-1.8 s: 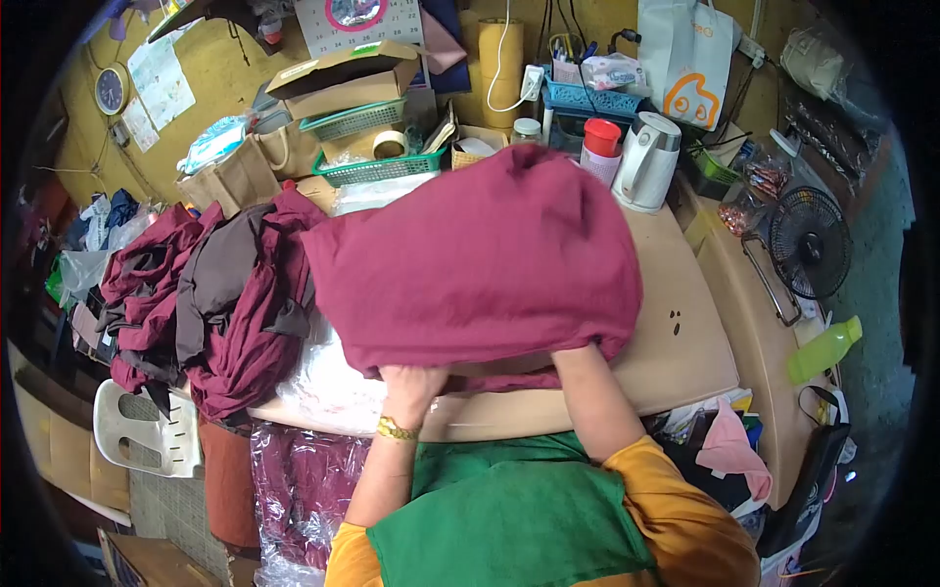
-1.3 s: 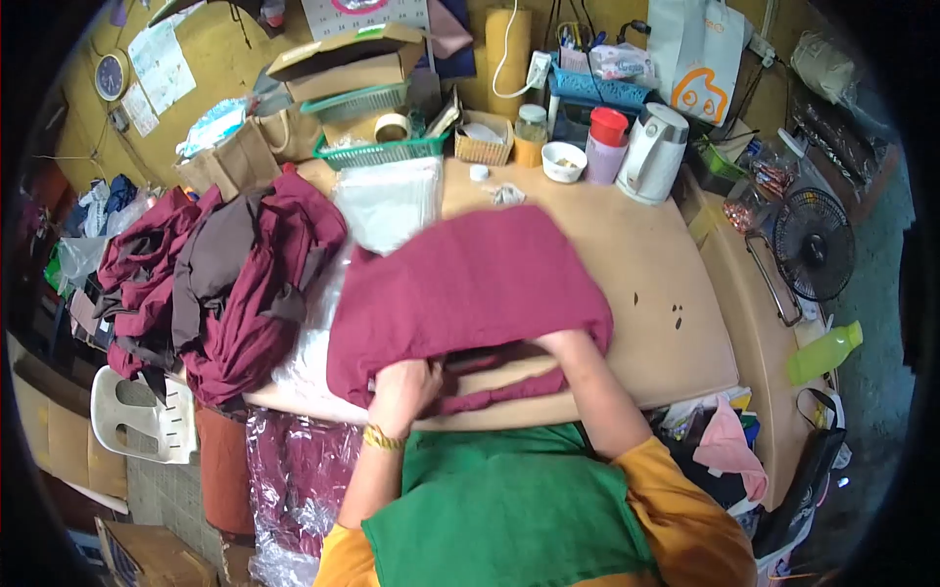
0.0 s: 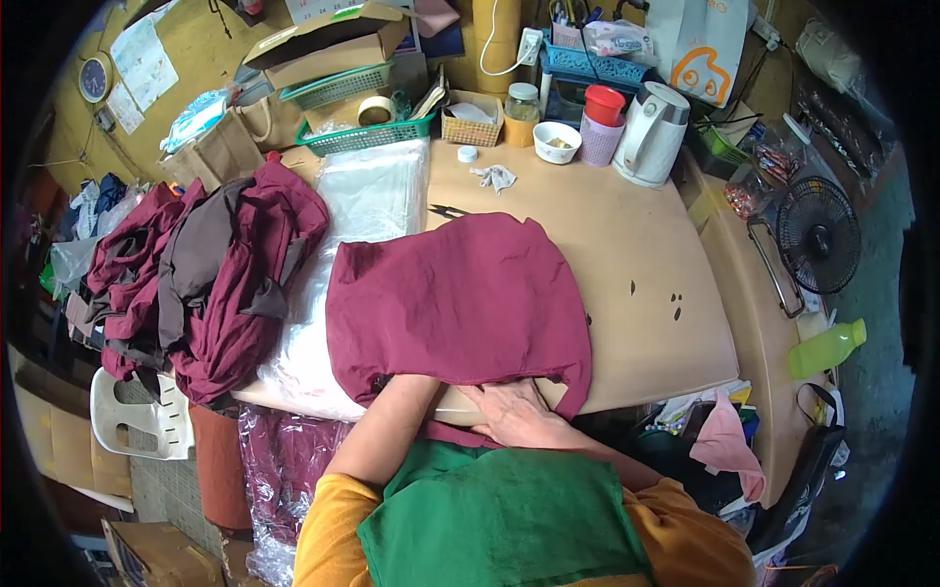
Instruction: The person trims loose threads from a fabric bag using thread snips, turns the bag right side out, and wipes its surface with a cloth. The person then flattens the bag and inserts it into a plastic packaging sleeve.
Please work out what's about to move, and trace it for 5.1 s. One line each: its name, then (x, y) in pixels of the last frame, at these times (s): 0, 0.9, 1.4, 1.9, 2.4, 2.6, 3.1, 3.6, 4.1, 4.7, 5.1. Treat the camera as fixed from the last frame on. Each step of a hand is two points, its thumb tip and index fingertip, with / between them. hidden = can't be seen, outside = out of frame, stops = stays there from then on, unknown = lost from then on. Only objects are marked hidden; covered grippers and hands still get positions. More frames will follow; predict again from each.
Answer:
maroon fabric shoulder bag: (458, 311) (461, 312) (463, 322) (461, 273) (554, 230) (533, 247) (477, 265) (483, 265) (480, 271) (413, 265) (411, 261)
left hand: (461, 327)/(454, 299) (350, 255)/(347, 261) (346, 261)/(340, 277) (439, 379)/(445, 342) (456, 337)/(426, 334) (456, 330)/(438, 335) (413, 396)/(389, 387) (431, 399)/(400, 377) (421, 396)/(388, 342) (486, 371)/(478, 349) (506, 309)/(492, 317)
right hand: (476, 423)/(458, 375) (522, 224)/(533, 228) (513, 255)/(528, 260) (514, 293)/(517, 293) (516, 318)/(519, 290) (505, 337)/(497, 314) (512, 325)/(501, 305) (445, 384)/(447, 368) (487, 343)/(485, 344) (547, 281)/(556, 296) (527, 301)/(527, 321)

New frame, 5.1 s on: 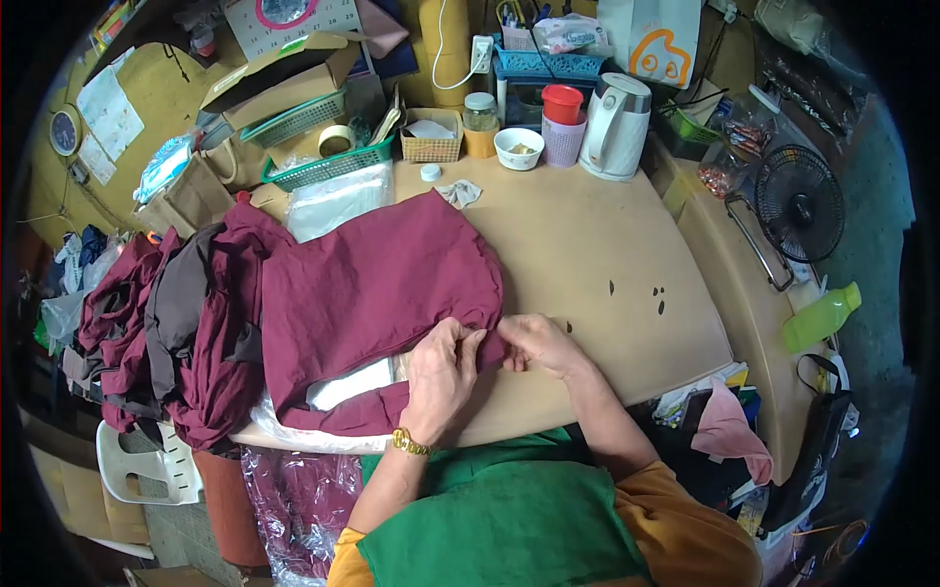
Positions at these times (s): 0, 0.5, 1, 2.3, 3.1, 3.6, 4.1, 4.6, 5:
maroon fabric shoulder bag: (379, 293) (382, 295) (377, 298) (381, 295) (401, 288) (400, 293) (409, 284) (407, 287) (409, 294)
left hand: (477, 331)/(465, 341) (451, 316)/(441, 330) (458, 319)/(435, 333) (476, 340)/(449, 340) (451, 358)/(437, 368) (466, 359)/(447, 373) (436, 370)/(417, 384) (452, 345)/(440, 350) (449, 344)/(439, 357)
right hand: (502, 318)/(504, 337) (498, 313)/(497, 329) (464, 363)/(462, 357) (485, 317)/(474, 340) (486, 323)/(471, 313) (483, 313)/(478, 291) (482, 319)/(480, 290) (467, 349)/(457, 335) (457, 373)/(455, 345)

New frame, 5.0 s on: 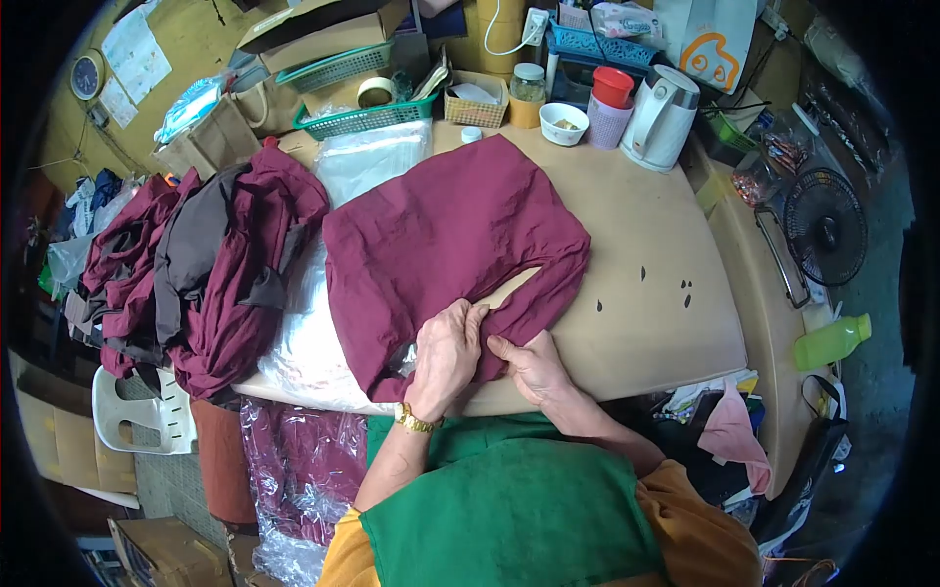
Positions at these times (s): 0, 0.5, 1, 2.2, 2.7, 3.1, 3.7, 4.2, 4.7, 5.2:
maroon fabric shoulder bag: (448, 249) (448, 250) (451, 251) (443, 251) (482, 308) (467, 241) (475, 274) (482, 283) (492, 277) (487, 289)
left hand: (485, 306)/(471, 319) (513, 285)/(483, 301) (488, 327)/(460, 326) (483, 396)/(471, 384) (367, 286)/(346, 261) (307, 224)/(309, 224) (391, 362)/(356, 322) (366, 313)/(373, 326) (390, 319)/(372, 311) (432, 354)/(428, 364)
right hand: (490, 338)/(488, 309) (503, 334)/(501, 318) (523, 302)/(515, 284) (486, 335)/(484, 319) (570, 212)/(575, 205) (594, 138)/(595, 139) (629, 304)/(636, 276) (607, 248)/(607, 260) (412, 300)/(422, 290) (433, 269)/(450, 277)

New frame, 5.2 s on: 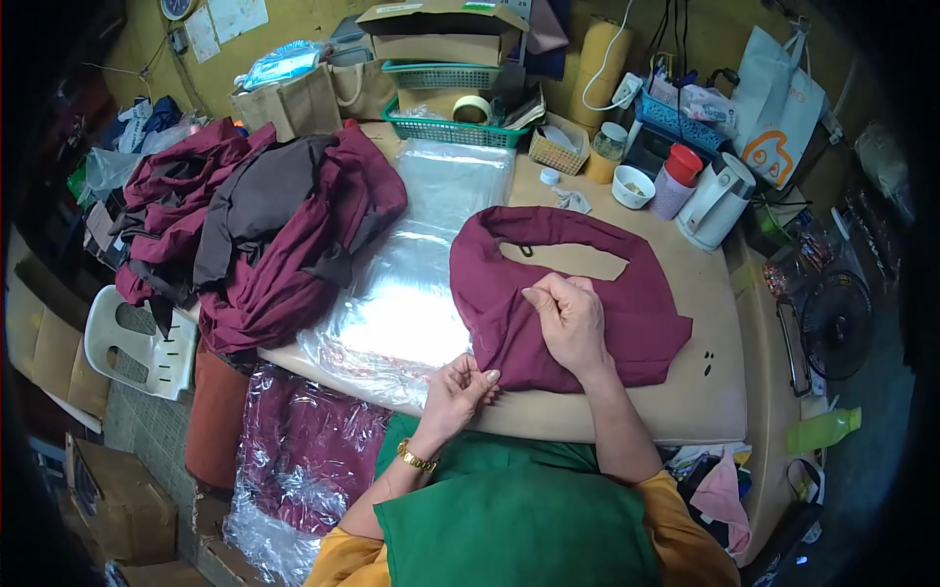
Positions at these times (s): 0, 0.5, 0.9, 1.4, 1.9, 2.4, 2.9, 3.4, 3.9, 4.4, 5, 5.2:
maroon fabric shoulder bag: (566, 320) (572, 326) (571, 325) (537, 330) (552, 336) (561, 310) (568, 324) (587, 331) (569, 328) (567, 326) (560, 313) (567, 311)
left hand: (494, 368)/(485, 376) (509, 386)/(500, 394) (500, 339)/(478, 324) (415, 302)/(415, 312) (402, 302)/(392, 304) (618, 315)/(592, 317) (629, 309)/(614, 306) (636, 398)/(645, 352) (438, 346)/(441, 336) (433, 356)/(438, 347) (624, 420)/(636, 380) (623, 426)/(634, 384)
right hand: (526, 290)/(537, 302) (490, 323)/(513, 326) (482, 307)/(514, 321) (581, 361)/(611, 350) (648, 338)/(643, 344) (670, 344)/(665, 347) (638, 361)/(625, 371) (629, 379)/(649, 357) (657, 384)/(662, 380) (663, 385)/(669, 384) (655, 364)/(654, 355) (659, 345)/(664, 347)

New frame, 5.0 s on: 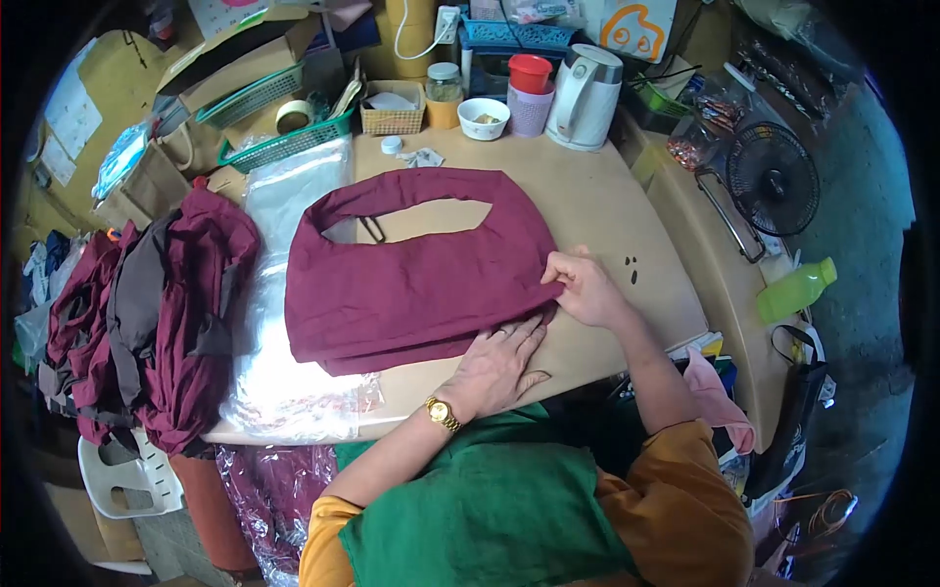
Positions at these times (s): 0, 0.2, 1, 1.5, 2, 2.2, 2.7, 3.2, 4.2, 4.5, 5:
maroon fabric shoulder bag: (423, 291) (427, 287) (444, 310) (443, 309) (446, 305) (447, 302) (454, 297) (429, 307) (403, 336) (400, 336) (427, 320)
left hand: (545, 373)/(542, 326) (546, 380)/(543, 331) (544, 356)/(535, 353) (540, 357)/(530, 360) (506, 359)/(522, 329) (504, 358)/(510, 330) (541, 285)/(536, 279) (357, 381)/(296, 318) (347, 423)/(305, 397) (335, 384)/(315, 362) (342, 413)/(341, 403)
right hand: (559, 300)/(552, 292) (553, 280)/(558, 280) (564, 319)/(572, 334) (551, 333)/(560, 353) (533, 357)/(551, 358) (547, 363)/(570, 366) (540, 352)/(562, 353) (533, 337)/(574, 294) (311, 380)/(321, 359) (523, 351)/(518, 321) (565, 339)/(566, 341)

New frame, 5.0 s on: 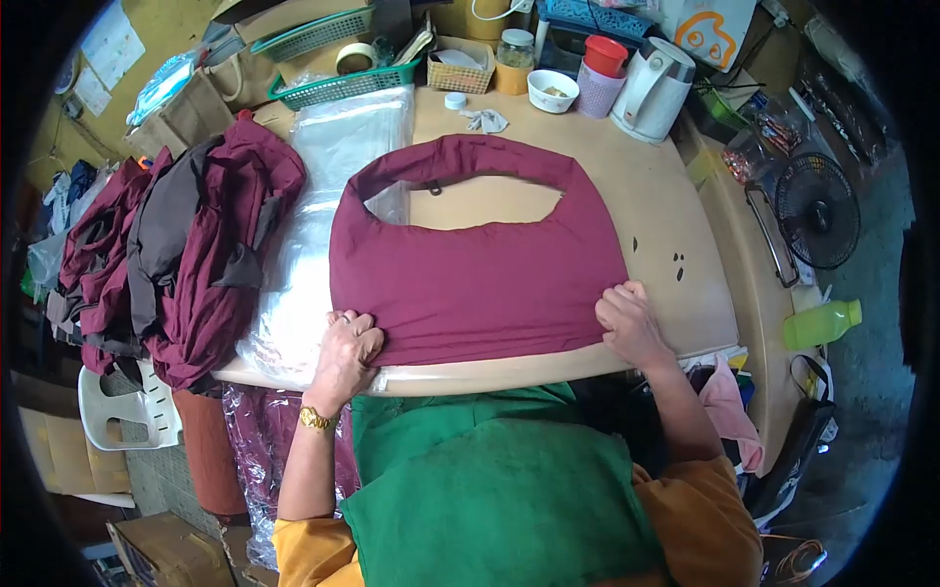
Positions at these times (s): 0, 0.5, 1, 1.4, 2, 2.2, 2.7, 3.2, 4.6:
maroon fabric shoulder bag: (479, 279) (456, 270) (450, 257) (466, 306) (434, 281) (417, 266) (463, 294) (463, 293) (466, 300)
small white wiping cloth: (486, 120) (486, 120) (486, 120) (486, 120) (486, 120) (486, 120) (486, 120) (487, 130) (442, 256)
black thread snips: (435, 188) (435, 188) (435, 188) (435, 188) (435, 188) (432, 173) (426, 139) stops
left hand: (370, 365)/(373, 354) (338, 355)/(335, 348) (409, 295)/(377, 249) (425, 351)/(391, 296) (318, 241)/(309, 237) (427, 279)/(398, 231) (523, 345)/(521, 291) (521, 345)/(506, 281) (523, 353)/(493, 288)
right hand: (610, 322)/(613, 324) (619, 281)/(618, 277) (476, 284)/(485, 221) (518, 335)/(534, 276) (571, 213)/(585, 191) (563, 164)/(561, 149) (427, 179)/(435, 148) (493, 135)/(487, 130) (459, 268)/(451, 261)

